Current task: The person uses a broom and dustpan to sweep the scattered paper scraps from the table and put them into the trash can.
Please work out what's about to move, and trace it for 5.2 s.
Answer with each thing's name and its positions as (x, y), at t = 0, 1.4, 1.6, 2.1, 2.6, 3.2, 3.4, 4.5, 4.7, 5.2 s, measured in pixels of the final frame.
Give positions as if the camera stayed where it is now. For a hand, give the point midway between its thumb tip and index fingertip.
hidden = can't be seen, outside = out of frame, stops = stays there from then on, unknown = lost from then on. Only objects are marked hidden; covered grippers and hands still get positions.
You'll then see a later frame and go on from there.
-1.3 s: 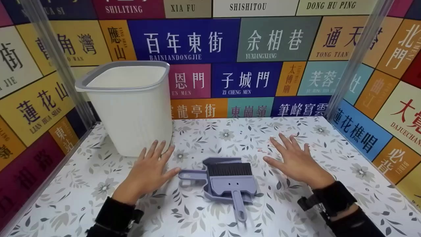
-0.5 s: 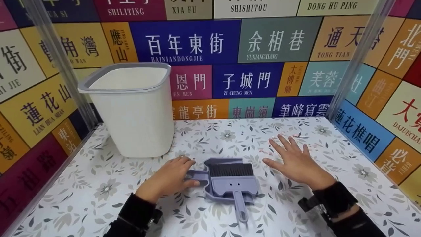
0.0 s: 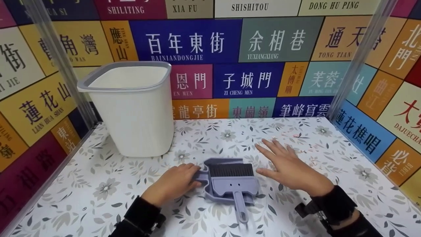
purple hand brush with black bristles: (234, 182) (233, 182) (233, 177) (234, 169) (245, 165) (257, 172) (256, 173) (254, 173) (254, 174) (250, 179)
right hand: (260, 154) (245, 206) (245, 195) (243, 172) (254, 157) (263, 152) (261, 153) (258, 170) (257, 171) (256, 178)

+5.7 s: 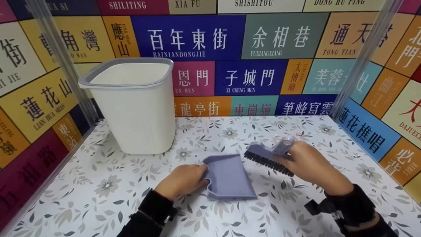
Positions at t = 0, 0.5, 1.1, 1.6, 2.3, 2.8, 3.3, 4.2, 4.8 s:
purple hand brush with black bristles: (272, 155) (308, 140) (341, 153) (338, 163) (329, 163) (322, 168) (317, 168) (319, 167) (308, 167)
pink paper scraps: (307, 170) (307, 170) (307, 170) (307, 170) (307, 170) (305, 170) (295, 171) stops
right hand: (276, 155) (312, 139) (344, 151) (335, 156) (331, 163) (321, 166) (314, 162) (323, 167) (315, 168)

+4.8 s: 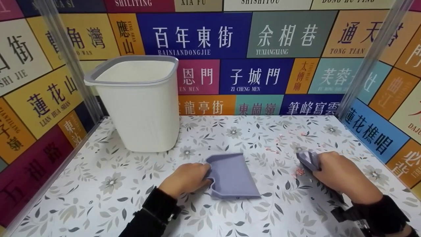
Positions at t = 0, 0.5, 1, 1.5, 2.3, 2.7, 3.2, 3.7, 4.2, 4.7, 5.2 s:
purple hand brush with black bristles: (314, 168) (304, 170) (301, 168) (309, 163) (292, 165) (291, 169) (291, 166) (302, 164) (296, 170) (290, 172) (285, 171)
pink paper scraps: (299, 172) (293, 173) (284, 174) (284, 175) (284, 175) (283, 175) (282, 175) (282, 175) (282, 175) (279, 176) (272, 178)
right hand: (321, 169) (311, 173) (301, 166) (315, 166) (299, 167) (301, 170) (299, 166) (308, 167) (297, 165) (290, 167) (292, 172)

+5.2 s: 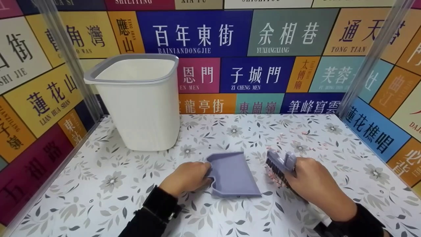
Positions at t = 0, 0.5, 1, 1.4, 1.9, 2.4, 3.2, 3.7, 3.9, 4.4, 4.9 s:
purple hand brush with black bristles: (285, 170) (294, 164) (280, 171) (275, 175) (277, 170) (293, 175) (285, 174) (274, 169) (273, 166) (273, 160) (276, 157)
pink paper scraps: (273, 176) (274, 178) (274, 178) (272, 178) (269, 178) (269, 178) (268, 178) (264, 176) (263, 175) (257, 173) (257, 173)
right hand: (293, 170) (303, 167) (286, 172) (278, 175) (282, 171) (299, 171) (292, 169) (282, 163) (280, 162) (277, 155) (280, 154)

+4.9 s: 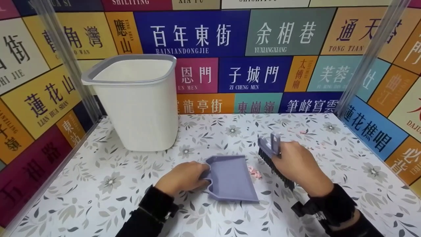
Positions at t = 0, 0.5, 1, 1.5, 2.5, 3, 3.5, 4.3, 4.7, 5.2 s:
purple hand brush with black bristles: (274, 157) (262, 165) (255, 169) (255, 169) (251, 170) (238, 178) (240, 176) (269, 163) (273, 163) (274, 163)
pink paper scraps: (255, 172) (254, 173) (247, 177) (240, 180) (240, 180) (232, 183) (228, 188) (229, 189) (229, 189) (225, 187)
right hand: (278, 154) (265, 162) (261, 167) (260, 162) (262, 172) (249, 181) (243, 172) (275, 151) (279, 151) (279, 153)

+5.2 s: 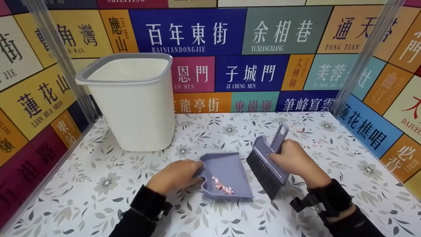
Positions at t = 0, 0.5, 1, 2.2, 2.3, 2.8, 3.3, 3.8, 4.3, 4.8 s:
purple dustpan: (222, 175) (208, 157) (195, 118) (118, 60) (115, 61) (106, 60) (103, 52) (109, 42) (115, 40) (114, 40)
pink paper scraps: (222, 186) (208, 170) (196, 129) hidden hidden (111, 69) (116, 71) (125, 73) hidden hidden
left hand: (205, 174) (190, 158) (173, 119) (91, 61) (88, 64) (85, 65) (83, 57) (90, 42) (91, 31) (89, 32)

